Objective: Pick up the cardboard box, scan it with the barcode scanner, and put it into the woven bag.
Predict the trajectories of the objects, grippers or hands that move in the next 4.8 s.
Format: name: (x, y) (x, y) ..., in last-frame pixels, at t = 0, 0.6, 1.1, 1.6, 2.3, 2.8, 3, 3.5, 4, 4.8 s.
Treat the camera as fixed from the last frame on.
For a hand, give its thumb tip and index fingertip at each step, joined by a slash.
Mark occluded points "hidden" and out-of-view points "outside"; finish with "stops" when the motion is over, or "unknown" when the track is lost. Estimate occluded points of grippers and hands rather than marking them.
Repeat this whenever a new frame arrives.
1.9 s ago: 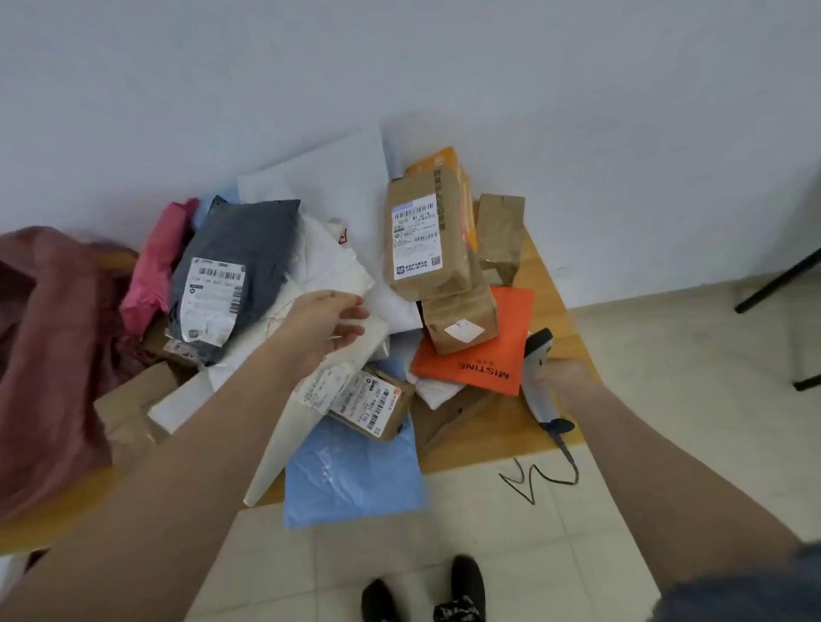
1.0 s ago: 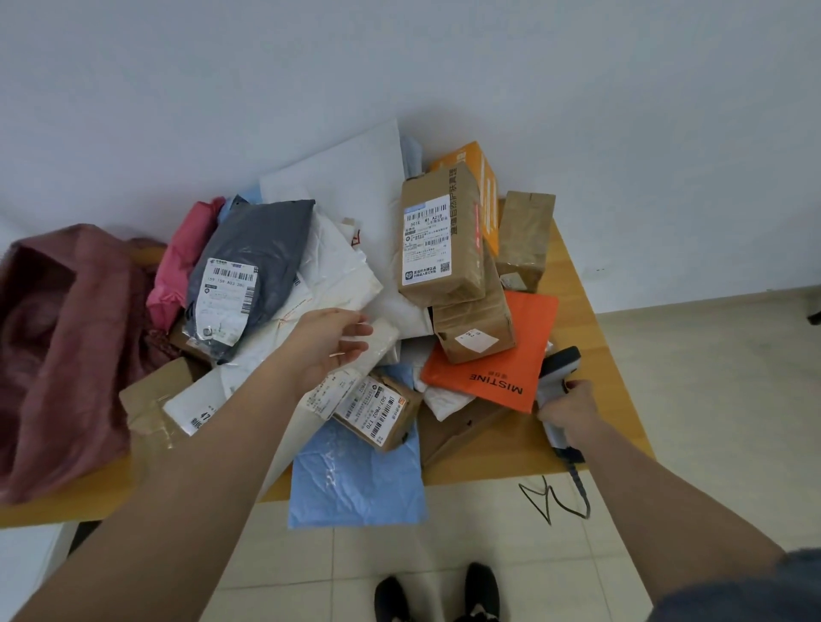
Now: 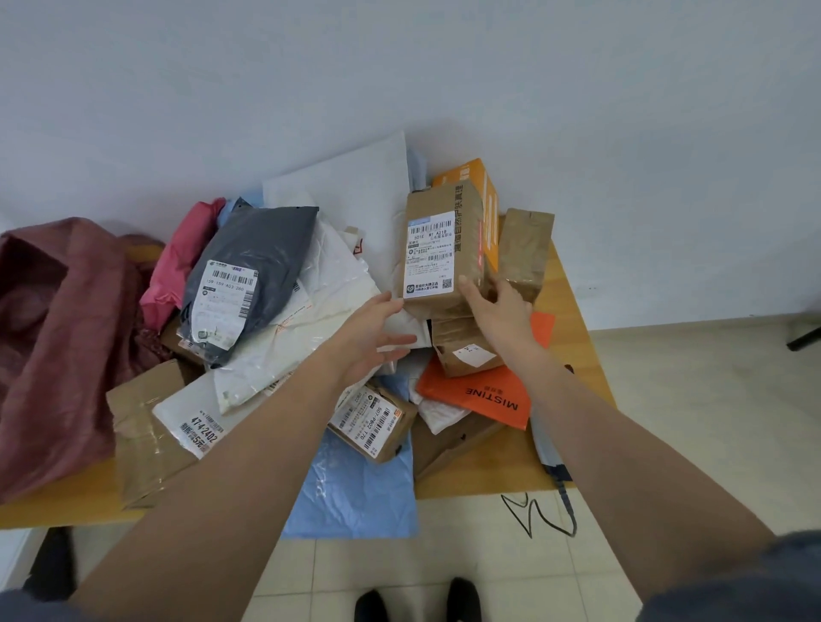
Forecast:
grey barcode scanner: (545, 442) (545, 442) (545, 442) (551, 415) (575, 486) (279, 594) outside outside outside outside
long cardboard box with large white label: (443, 249) (453, 255) (484, 262) (475, 267) (412, 292) outside outside outside outside outside
left hand: (406, 301)/(397, 290) (447, 288)/(434, 290) (476, 299)/(474, 295) (467, 307)/(467, 300) (401, 349)/(406, 340) outside/(25, 431) outside outside outside outside
right hand: (460, 274)/(483, 273) (502, 293)/(503, 287) (565, 375)/(560, 375) (523, 423)/(544, 418) (543, 483)/(561, 471) (313, 484)/(334, 500) (56, 479)/(135, 434) outside outside outside

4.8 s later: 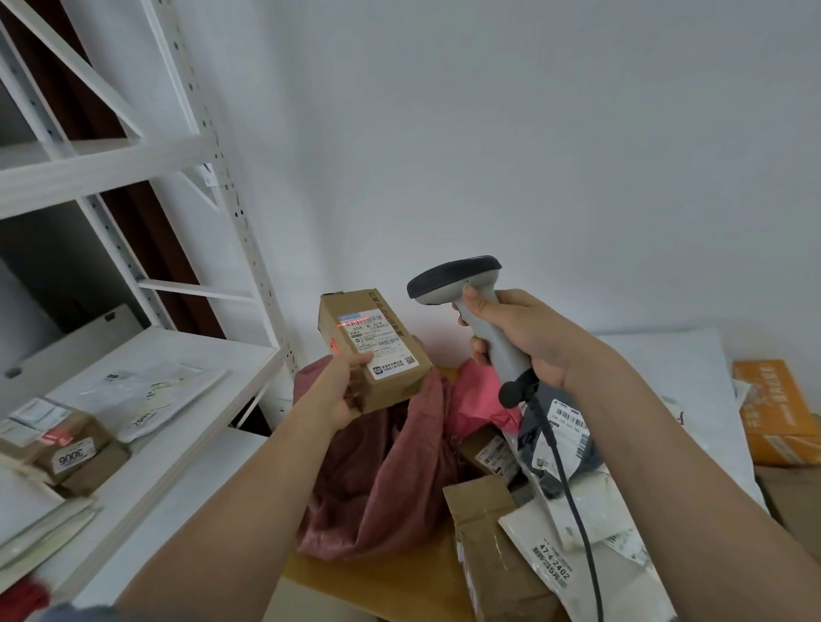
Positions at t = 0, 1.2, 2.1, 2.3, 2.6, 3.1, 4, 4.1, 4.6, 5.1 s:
grey barcode scanner: (480, 315) (478, 307) (473, 309) (471, 312) (470, 314) (440, 306) (505, 320) (522, 324) (606, 359) (634, 394)
long cardboard box with large white label: (372, 346) (351, 360) (327, 360) (324, 365) (325, 372) (339, 384) (376, 440) (380, 446) (382, 436) (382, 436)
taped brown cardboard box: (494, 551) (494, 551) (494, 551) (494, 551) (494, 551) (494, 551) (494, 551) (494, 551) (494, 551) (484, 586)
left hand: (380, 357)/(376, 359) (358, 365)/(352, 366) (335, 380)/(331, 370) (331, 384)/(327, 375) (333, 391)/(327, 383) (338, 398)/(338, 393) (400, 384)/(399, 382) (415, 387)/(413, 383) (492, 458)/(461, 458) (520, 496)/(458, 488)
right hand: (457, 285)/(454, 311) (452, 278)/(450, 306) (445, 282)/(454, 312) (443, 285)/(452, 316) (441, 289)/(444, 317) (421, 288)/(424, 313) (489, 308)/(496, 329) (502, 312)/(508, 333) (568, 348)/(570, 362) (589, 383)/(592, 394)

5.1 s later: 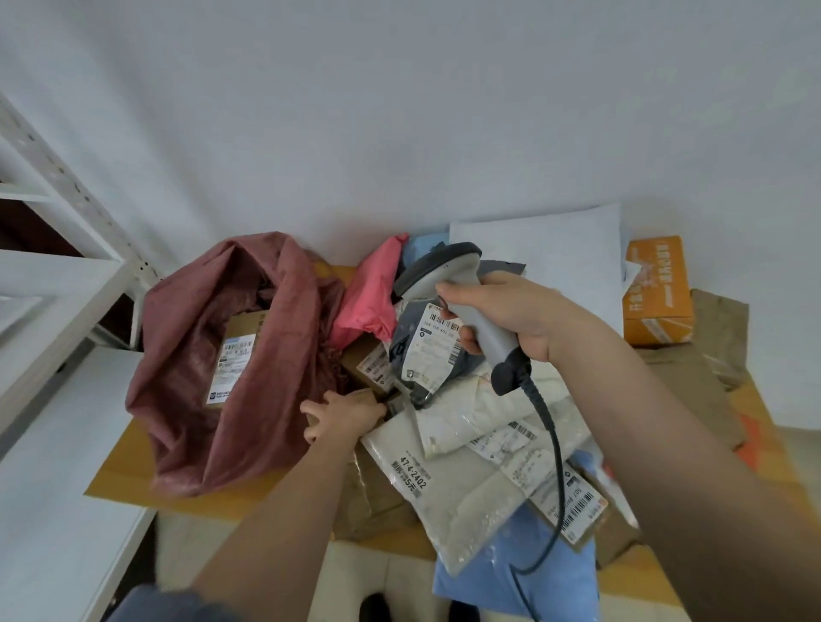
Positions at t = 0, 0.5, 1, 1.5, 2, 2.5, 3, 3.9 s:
grey barcode scanner: (468, 305) (441, 286) (418, 249) (422, 172) (428, 177) (433, 112) (391, 109) (389, 110)
taped brown cardboard box: (366, 485) (337, 438) (322, 400) (292, 300) (249, 175) (292, 162) (245, 101) (214, 113)
left hand: (389, 407)/(329, 404) (366, 362)/(303, 354) (343, 329)/(287, 319) (268, 216)/(257, 240) (204, 159)/(205, 190) (286, 159)/(303, 194) (281, 97)/(321, 140) (259, 174)/(271, 160)
right hand: (431, 291)/(439, 303) (402, 270)/(415, 286) (380, 236)/(398, 251) (382, 183)/(396, 184) (374, 135)/(394, 184) (353, 145)/(418, 106) (345, 146)/(367, 89) (354, 96)/(366, 116)

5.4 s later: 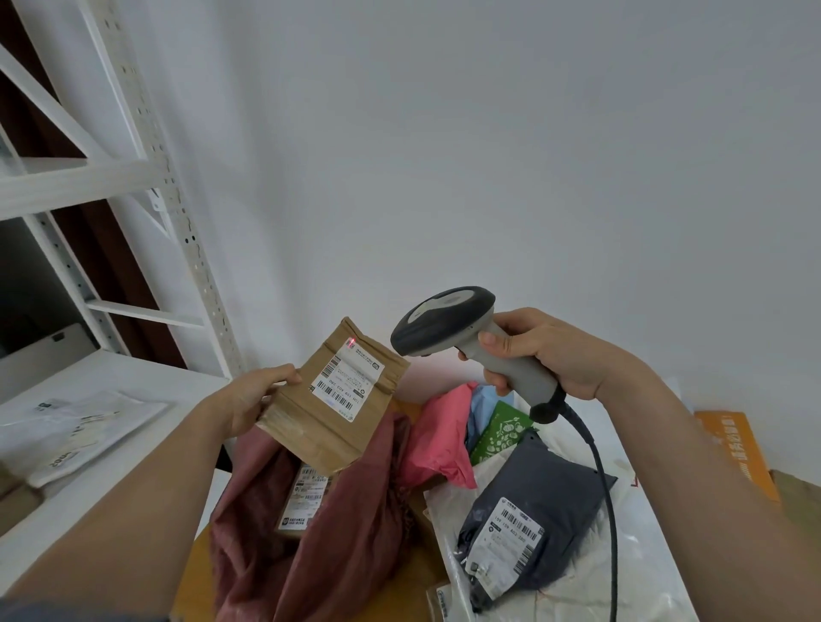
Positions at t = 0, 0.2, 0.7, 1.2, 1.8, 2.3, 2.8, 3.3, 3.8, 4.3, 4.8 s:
grey barcode scanner: (475, 341) (455, 340) (406, 374) (443, 377) (474, 373) (575, 403) (615, 428) (611, 390) (550, 350) (526, 339) (538, 340)
taped brown cardboard box: (333, 396) (315, 403) (297, 458) (354, 454) (360, 455) (349, 452) stops
dark grey delivery bag: (532, 516) (532, 516) (532, 516) (532, 516) (532, 516) (532, 516) (536, 531) (506, 386) (400, 332) (370, 326) (360, 335)
left hand: (306, 384)/(315, 386) (299, 387)/(303, 391) (293, 437)/(282, 444) (332, 450)/(332, 454) (361, 412)/(362, 404) (490, 494)/(484, 474) (512, 512)/(502, 519) (482, 395)/(478, 401) (370, 338)/(376, 344) (341, 333)/(348, 340) (333, 344)/(338, 348)
right hand: (469, 337)/(460, 350) (446, 338)/(440, 351) (393, 372)/(401, 385) (435, 374)/(434, 386) (464, 371)/(463, 382) (562, 396)/(552, 405) (605, 422)/(596, 433) (598, 381)/(591, 394) (541, 343)/(528, 358) (518, 335)/(508, 350) (527, 331)/(514, 347)

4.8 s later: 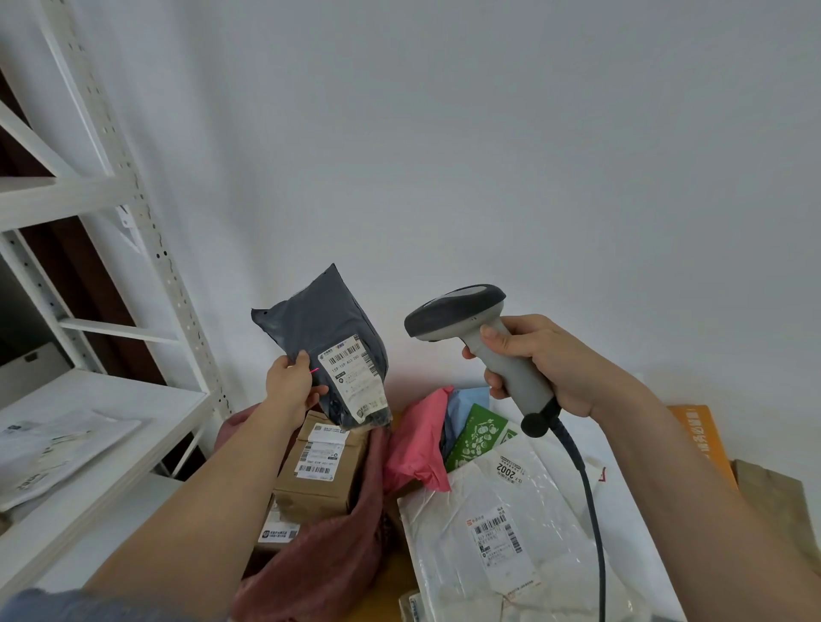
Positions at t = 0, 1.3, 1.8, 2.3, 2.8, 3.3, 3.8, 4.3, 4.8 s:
grey barcode scanner: (485, 341) (405, 376) (388, 377) (382, 389) (410, 375) (494, 378) (530, 394) (535, 354) (527, 342)
dark grey delivery bag: (328, 344) (208, 414) (256, 447) (272, 439) (278, 451) stops
pink delivery bag: (417, 442) (417, 442) (417, 442) (417, 442) (417, 442) (424, 431) (429, 402) (416, 365) (443, 325)
left hand: (301, 353)/(308, 357) (197, 440)/(190, 453) (240, 474)/(239, 471) (269, 479)/(271, 479) (303, 413)/(311, 407) (439, 476)/(411, 430) (412, 428)/(410, 430) (359, 385)/(376, 376) (357, 384)/(367, 360)
right hand: (473, 333)/(464, 348) (395, 375)/(390, 389) (381, 374)/(379, 384) (372, 387)/(372, 393) (399, 372)/(399, 383) (481, 372)/(477, 382) (520, 387)/(512, 396) (510, 358)/(518, 357) (493, 340)/(515, 329)

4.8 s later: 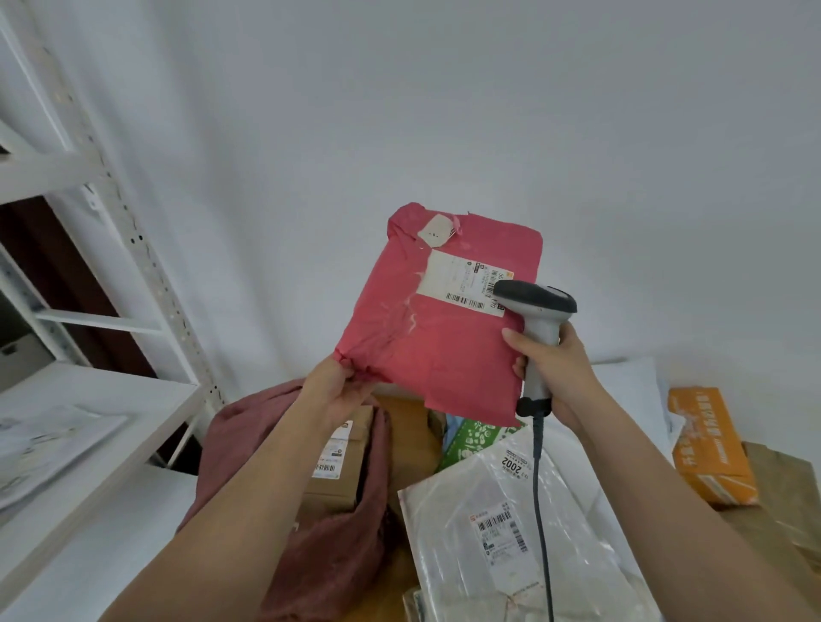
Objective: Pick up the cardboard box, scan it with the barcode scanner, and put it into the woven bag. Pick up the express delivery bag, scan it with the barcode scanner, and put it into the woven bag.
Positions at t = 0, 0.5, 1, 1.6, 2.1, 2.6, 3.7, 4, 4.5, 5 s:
grey barcode scanner: (540, 331) (556, 324) (526, 330) (493, 315) (488, 312) (466, 321) (410, 342) (415, 369) (428, 380) (453, 411)
pink delivery bag: (445, 312) (454, 320) (393, 316) (343, 328) (332, 340) (317, 359) (249, 375) (295, 436) (314, 459) (317, 456)
left hand: (354, 378)/(364, 352) (364, 329)/(380, 349) (355, 344)/(350, 346) (315, 363)/(302, 363) (306, 372)/(291, 375) (276, 380)/(269, 376) (183, 387)/(185, 387) (230, 437)/(236, 426) (259, 441)/(230, 437) (316, 410)/(303, 380)
right hand: (503, 330)/(526, 317) (517, 337)/(542, 317) (507, 324)/(509, 334) (481, 307)/(470, 317) (475, 303)/(464, 314) (455, 318)/(448, 330) (394, 337)/(395, 350) (399, 362)/(405, 373) (413, 372)/(419, 385) (449, 435)/(456, 398)

